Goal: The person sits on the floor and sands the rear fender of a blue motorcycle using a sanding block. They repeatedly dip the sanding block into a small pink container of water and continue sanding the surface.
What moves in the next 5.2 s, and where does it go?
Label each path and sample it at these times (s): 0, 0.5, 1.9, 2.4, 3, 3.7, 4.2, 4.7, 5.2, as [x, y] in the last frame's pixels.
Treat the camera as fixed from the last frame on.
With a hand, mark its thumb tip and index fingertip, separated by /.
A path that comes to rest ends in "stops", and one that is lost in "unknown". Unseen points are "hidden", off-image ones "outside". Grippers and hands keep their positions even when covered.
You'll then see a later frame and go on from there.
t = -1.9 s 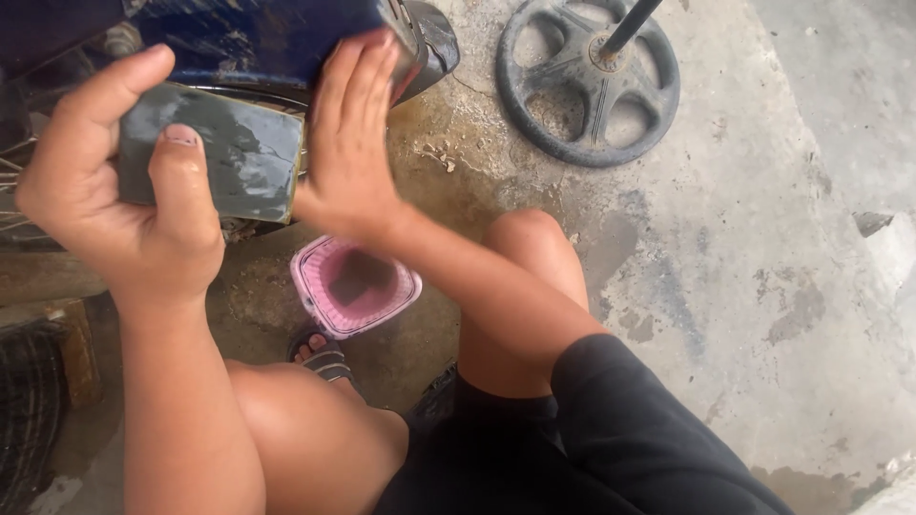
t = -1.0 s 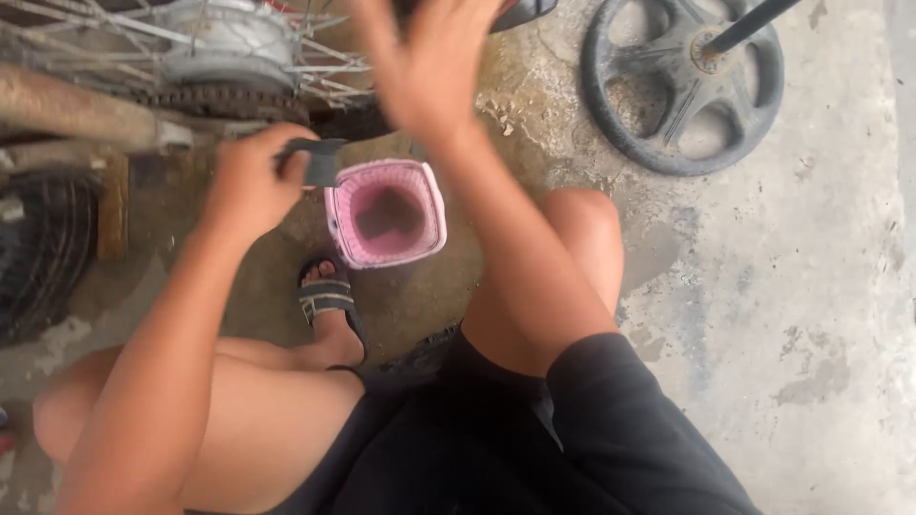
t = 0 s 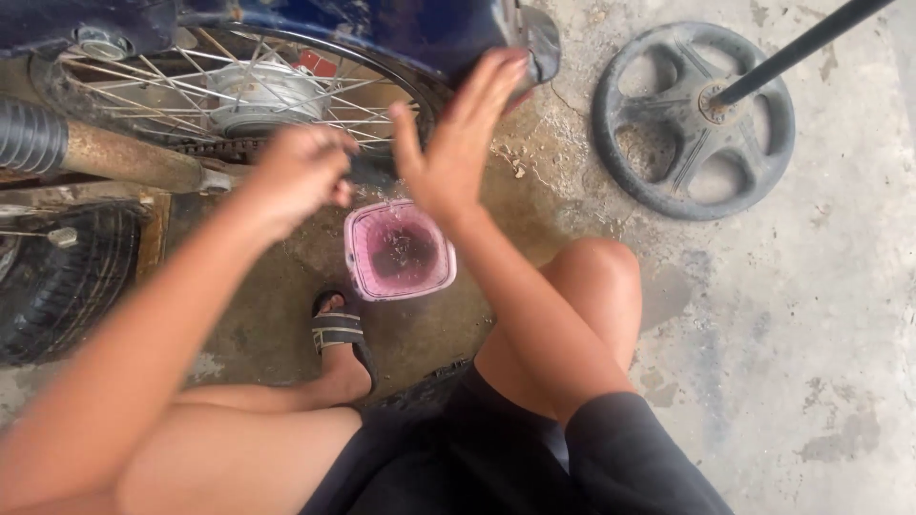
dark gray sandpaper sheet: [343, 160] hidden [401, 164] [394, 96] [412, 102] [413, 111] [418, 115] [411, 113] [424, 122]
reddish-brown sanding block: [494, 89] [537, 53] hidden [651, 116] [619, 137] [619, 129] [609, 41] [572, 55] [574, 64]
right hand: [401, 105]/[500, 53] [386, 102]/[512, 26] [677, 27]/[684, 65] [642, 123]/[638, 116] [608, 150]/[606, 133] [618, 138]/[617, 144] [549, 111]/[568, 20] [519, 99]/[531, 34] [526, 108]/[534, 36]

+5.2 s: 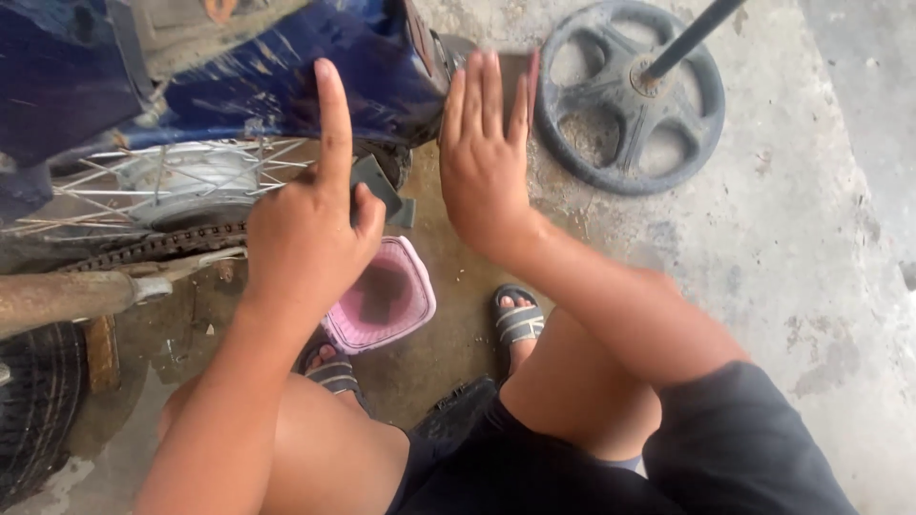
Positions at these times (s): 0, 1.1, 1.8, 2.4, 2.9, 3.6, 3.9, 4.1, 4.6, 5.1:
dark gray sandpaper sheet: [364, 187] [367, 203] [379, 205] [377, 207] [344, 214] [332, 210] [325, 220] [329, 217] [316, 226] [315, 248]
reddish-brown sanding block: [508, 86] [507, 83] [491, 75] [470, 89] [464, 71] [453, 70] [445, 89] [457, 78] [418, 105] [408, 125]
left hand: [355, 190]/[332, 80] [351, 199]/[320, 88] [366, 203]/[333, 91] [369, 205]/[334, 91] [328, 213]/[284, 82] [319, 211]/[274, 82] [311, 219]/[262, 87] [315, 221]/[259, 88] [301, 226]/[252, 90] [306, 247]/[269, 109]
right hand: [467, 137]/[461, 64] [496, 86]/[505, 109] [490, 143]/[460, 67] [427, 168]/[443, 83] [422, 140]/[438, 58] [420, 168]/[430, 61] [413, 187]/[425, 66] [413, 172]/[427, 61] [393, 205]/[400, 89] [363, 175]/[400, 85]

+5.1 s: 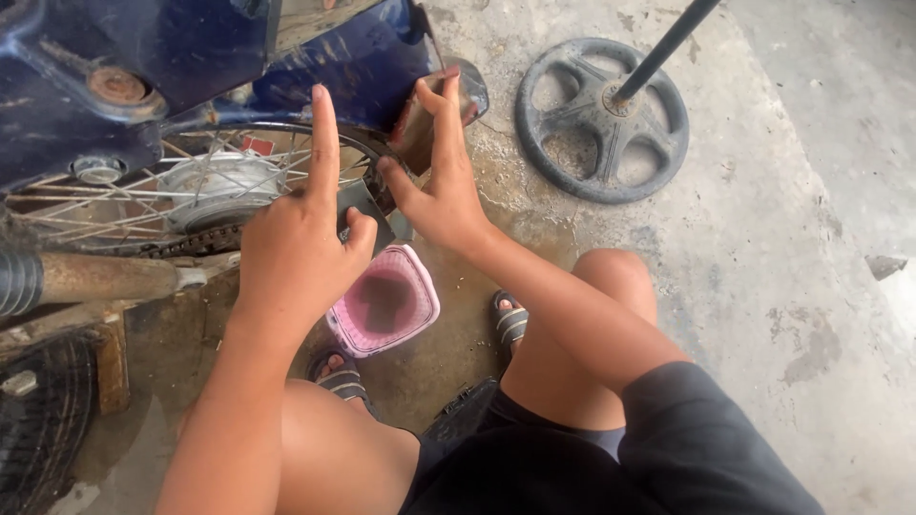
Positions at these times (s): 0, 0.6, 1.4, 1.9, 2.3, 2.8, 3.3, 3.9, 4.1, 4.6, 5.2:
dark gray sandpaper sheet: [355, 215] [343, 207] [339, 230] [336, 231] [342, 229] [346, 230] [336, 235] [330, 240] [335, 238] [341, 237] [341, 269]
reddish-brown sanding block: [425, 117] [430, 112] [426, 114] [418, 131] [415, 129] [425, 125] [428, 108] [445, 104] [461, 74] [441, 100] [440, 98]
left hand: [346, 216]/[323, 98] [333, 205]/[305, 92] [328, 230]/[298, 111] [324, 224]/[291, 110] [326, 221]/[297, 106] [329, 223]/[301, 109] [323, 231]/[294, 115] [316, 238]/[284, 120] [321, 236]/[292, 118] [326, 233]/[307, 120] [332, 259]/[345, 177]
right hand: [389, 161]/[419, 84] [360, 161]/[423, 88] [371, 144]/[430, 79] [365, 170]/[411, 99] [407, 161]/[414, 117] [402, 163]/[402, 118] [363, 174]/[422, 80] [362, 153]/[438, 68] [380, 115]/[455, 39] [361, 143]/[442, 52] [379, 129]/[439, 57]

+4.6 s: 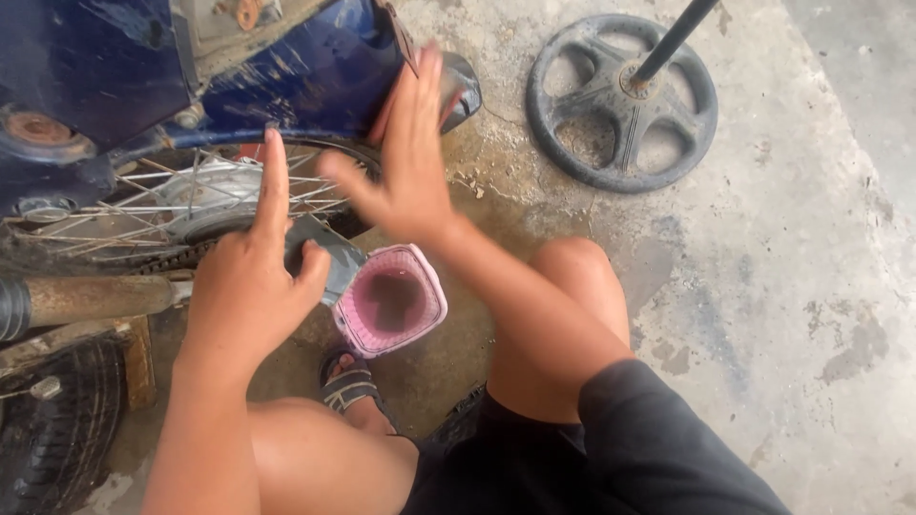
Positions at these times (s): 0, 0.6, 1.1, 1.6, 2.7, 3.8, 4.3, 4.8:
dark gray sandpaper sheet: [318, 255] [322, 286] [335, 291] [367, 301] [323, 230] [298, 211] [299, 232] [309, 238]
reddish-brown sanding block: [417, 104] [416, 101] [401, 121] [410, 107] [445, 84] [446, 84] [433, 76] [397, 120]
left hand: [303, 251]/[273, 134] [312, 276]/[324, 189] [326, 284]/[340, 256] [357, 296]/[364, 296] [330, 226]/[338, 223] [285, 205]/[299, 199] [290, 230]/[308, 217] [296, 238]/[314, 222]
right hand: [332, 156]/[417, 51] [351, 139]/[414, 56] [332, 158]/[411, 69] [334, 157]/[410, 64] [381, 114]/[431, 47] [367, 119]/[443, 41] [371, 104]/[432, 38] [328, 142]/[413, 69]

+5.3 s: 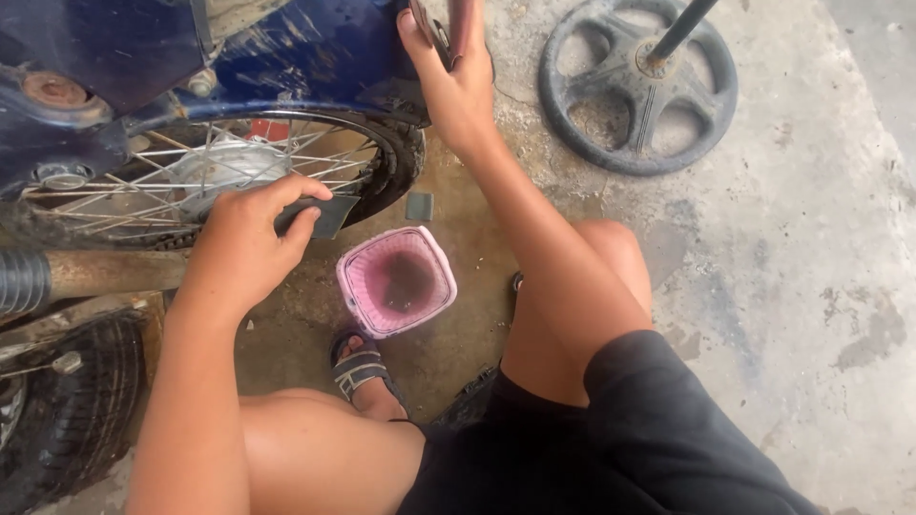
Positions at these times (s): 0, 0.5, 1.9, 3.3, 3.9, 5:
dark gray sandpaper sheet: [318, 215] [361, 206] [266, 272] [337, 210] [366, 198] [367, 183]
reddish-brown sanding block: [451, 23] [513, 79] [407, 295] [393, 271] [534, 21] [445, 3]
left hand: [308, 216]/[326, 204] [351, 208]/[371, 196] [245, 273]/[274, 252] [322, 216]/[344, 195] [350, 196]/[376, 175] [357, 187]/[379, 156]
right hand: [407, 21]/outside [513, 56]/[515, 52] [398, 290]/[405, 280] [389, 259]/[388, 256] [526, 48]/[529, 41] [348, 155]/outside

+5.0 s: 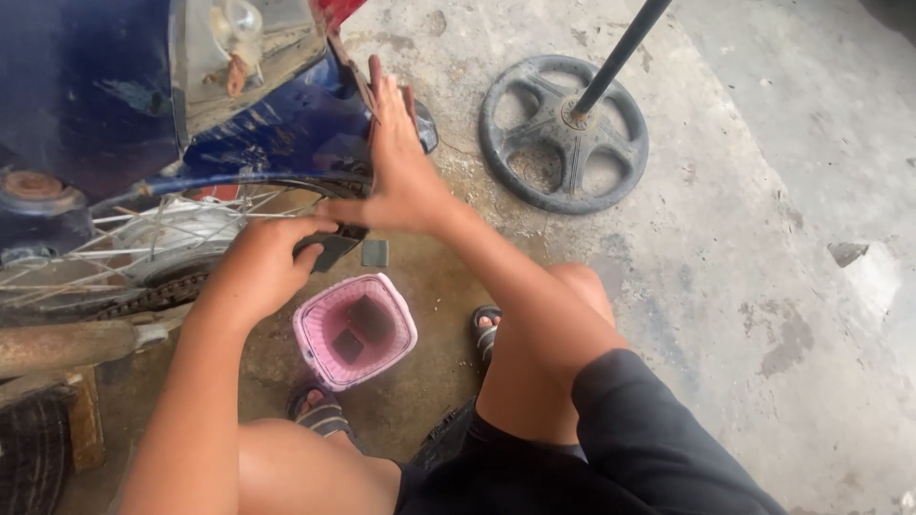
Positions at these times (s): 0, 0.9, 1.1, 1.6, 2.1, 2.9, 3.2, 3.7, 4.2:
dark gray sandpaper sheet: [326, 248] [327, 253] [328, 254] [318, 254] [336, 243] [340, 228] [347, 233] [339, 232] [343, 241]
reddish-brown sanding block: [392, 97] [393, 91] [387, 105] [411, 96] [424, 109] [412, 99] [415, 97] [411, 86] [407, 106]
left hand: [316, 252]/[336, 222] [316, 256]/[337, 233] [321, 255]/[341, 233] [310, 255]/[327, 235] [330, 242]/[345, 225] [333, 228]/[348, 212] [336, 233]/[353, 215] stops
right hand: [308, 225]/[370, 75] [318, 172]/[382, 69] [317, 197]/[380, 67] [377, 148]/[393, 66] [420, 135]/[400, 87] [421, 146]/[389, 92] [425, 138]/[384, 86] [423, 132]/[385, 80] [428, 129]/[386, 90]

